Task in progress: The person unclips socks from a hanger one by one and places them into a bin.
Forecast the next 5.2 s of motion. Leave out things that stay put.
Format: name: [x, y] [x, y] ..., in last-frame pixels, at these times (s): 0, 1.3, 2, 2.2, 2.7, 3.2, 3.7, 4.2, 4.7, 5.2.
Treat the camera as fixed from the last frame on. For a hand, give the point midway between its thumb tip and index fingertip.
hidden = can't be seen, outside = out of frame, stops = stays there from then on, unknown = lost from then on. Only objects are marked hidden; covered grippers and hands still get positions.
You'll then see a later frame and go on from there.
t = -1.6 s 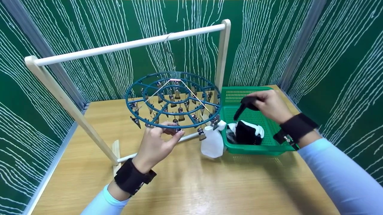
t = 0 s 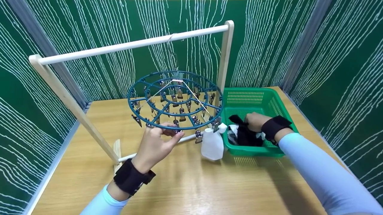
left hand: [190, 131] [185, 131] [178, 134] [183, 126] [173, 125] [161, 119] [152, 115] [160, 128] [189, 134] [195, 134]

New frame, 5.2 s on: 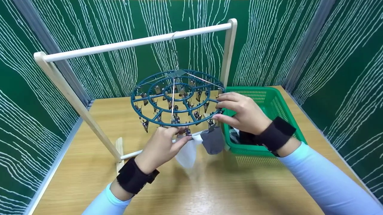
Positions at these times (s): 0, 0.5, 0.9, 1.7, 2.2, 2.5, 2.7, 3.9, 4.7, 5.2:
white sock: [187, 154] [187, 154] [187, 154] [189, 150] [189, 150] [189, 150] [187, 150] [215, 151] [245, 106] [250, 108]
right hand: [221, 112] [225, 115] [220, 139] [199, 156] [198, 156] [198, 157] [198, 157] [223, 143] [257, 99] [262, 98]

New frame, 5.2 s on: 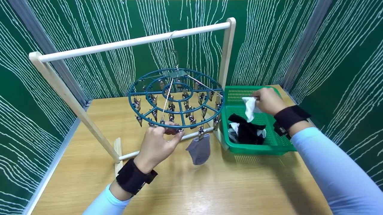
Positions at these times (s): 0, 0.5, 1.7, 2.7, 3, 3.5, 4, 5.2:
white sock: [250, 107] [246, 122] [249, 126] stops
left hand: [190, 130] [190, 130] [186, 130] [170, 134] [171, 125] [169, 121] [189, 137] [196, 137]
right hand: [260, 98] [255, 118] [242, 98] [229, 101] [228, 102] [226, 108] [225, 110] [230, 127]

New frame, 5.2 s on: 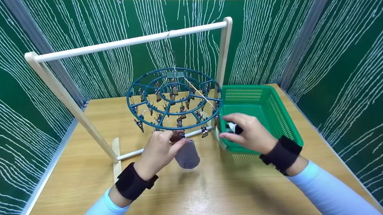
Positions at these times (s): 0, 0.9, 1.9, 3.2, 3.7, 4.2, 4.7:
gray sock: [187, 155] [191, 151] [197, 162] [246, 113] [258, 112] [253, 117] [253, 125]
left hand: [194, 136] [193, 134] [189, 134] [188, 132] stops
right hand: [228, 126] [201, 155] [209, 149] [261, 101] [271, 102] [261, 111] [257, 121]

